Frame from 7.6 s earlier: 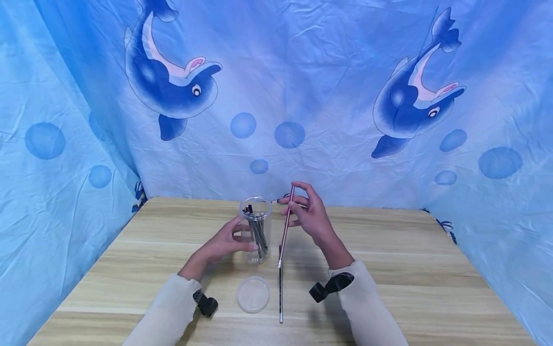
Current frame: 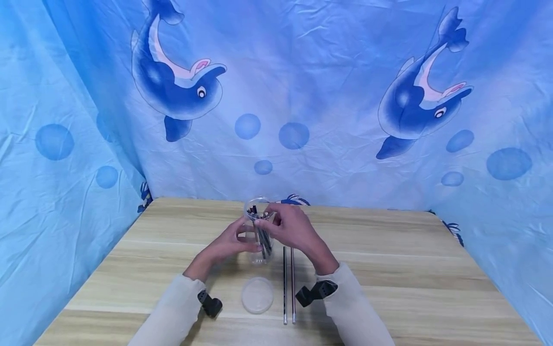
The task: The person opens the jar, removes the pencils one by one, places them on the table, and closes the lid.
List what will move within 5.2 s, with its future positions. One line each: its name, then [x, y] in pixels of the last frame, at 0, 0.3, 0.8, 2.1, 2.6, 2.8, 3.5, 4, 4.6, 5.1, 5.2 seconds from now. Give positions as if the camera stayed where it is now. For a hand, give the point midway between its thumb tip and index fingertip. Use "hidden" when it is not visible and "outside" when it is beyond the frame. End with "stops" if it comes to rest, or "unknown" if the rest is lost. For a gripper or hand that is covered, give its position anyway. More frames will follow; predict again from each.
red striped pencil: hidden hidden [266, 227] [271, 205] [276, 199] [277, 198] [284, 195] [287, 193] stops
right hand: [253, 224] [254, 224] [257, 218] [268, 189] [275, 183] [276, 183] [288, 179] [295, 178] [298, 178] stops

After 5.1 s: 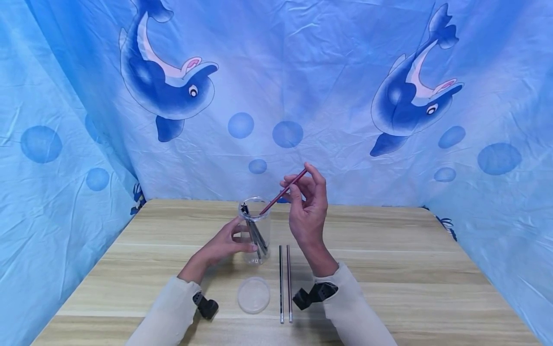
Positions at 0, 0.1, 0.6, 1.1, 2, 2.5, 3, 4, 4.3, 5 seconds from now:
red striped pencil: [283, 191] [284, 191] [288, 189] [297, 185] [296, 190] [289, 217] [290, 253] [299, 269] [300, 272] [303, 277]
right hand: [294, 175] [295, 175] [302, 173] [315, 169] [321, 167] [302, 184] [285, 216] [292, 237] [292, 240] [293, 248]

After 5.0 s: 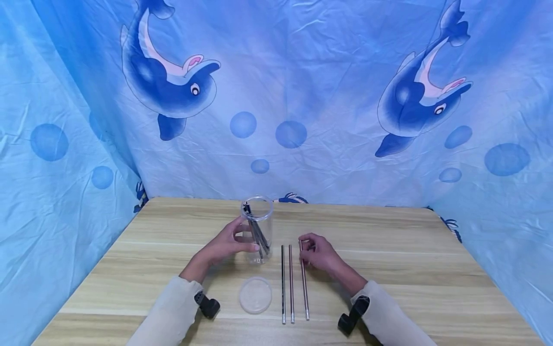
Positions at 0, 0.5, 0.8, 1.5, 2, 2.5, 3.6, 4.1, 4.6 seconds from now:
red striped pencil: [304, 280] [304, 281] [303, 283] [307, 286] [306, 285] [301, 286] [302, 287] [304, 295] [304, 295]
right hand: [295, 249] [295, 251] [295, 255] [298, 257] [299, 258] [295, 260] [295, 256] [291, 231] [257, 222]

